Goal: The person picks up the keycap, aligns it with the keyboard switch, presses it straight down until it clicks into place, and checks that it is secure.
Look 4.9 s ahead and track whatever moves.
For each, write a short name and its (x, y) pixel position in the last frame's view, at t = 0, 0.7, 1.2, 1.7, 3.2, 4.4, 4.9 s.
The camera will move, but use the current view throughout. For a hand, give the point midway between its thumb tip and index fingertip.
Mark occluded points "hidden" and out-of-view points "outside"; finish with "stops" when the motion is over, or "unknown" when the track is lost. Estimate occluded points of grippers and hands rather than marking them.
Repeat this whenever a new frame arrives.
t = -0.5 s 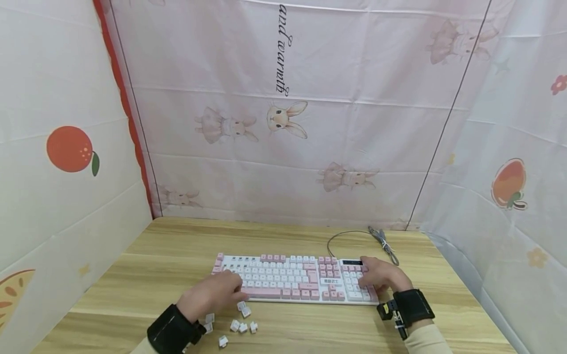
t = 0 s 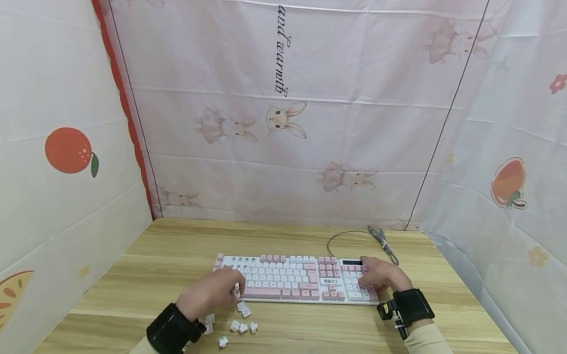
white keycap: (237, 291) (236, 281) (232, 275) (234, 269) (236, 265) stops
left hand: (234, 298) (235, 285) (234, 279) (234, 270) stops

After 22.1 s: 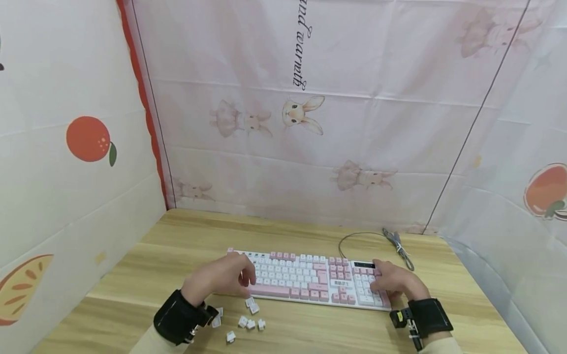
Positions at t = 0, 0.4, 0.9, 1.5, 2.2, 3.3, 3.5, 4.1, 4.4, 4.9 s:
white keycap: (243, 322) (243, 322) (243, 322) hidden hidden (249, 301) (248, 297) (244, 289) (240, 282) (238, 272)
left hand: (247, 292) (246, 306) (244, 314) (239, 317) (241, 314) (245, 306) (246, 302) (241, 294) (236, 285) (236, 274)

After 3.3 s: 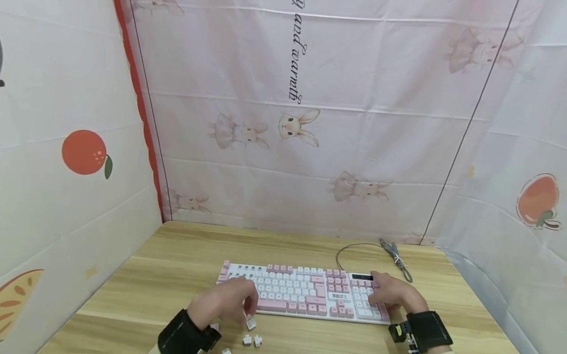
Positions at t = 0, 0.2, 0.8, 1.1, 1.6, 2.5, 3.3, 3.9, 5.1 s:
white keycap: (245, 315) (244, 311) (240, 302) (237, 295) (234, 284) (239, 270) (245, 264) (243, 267) (245, 270)
left hand: (242, 319) (243, 316) (238, 307) (232, 298) (232, 287) (239, 273) (244, 266) stops

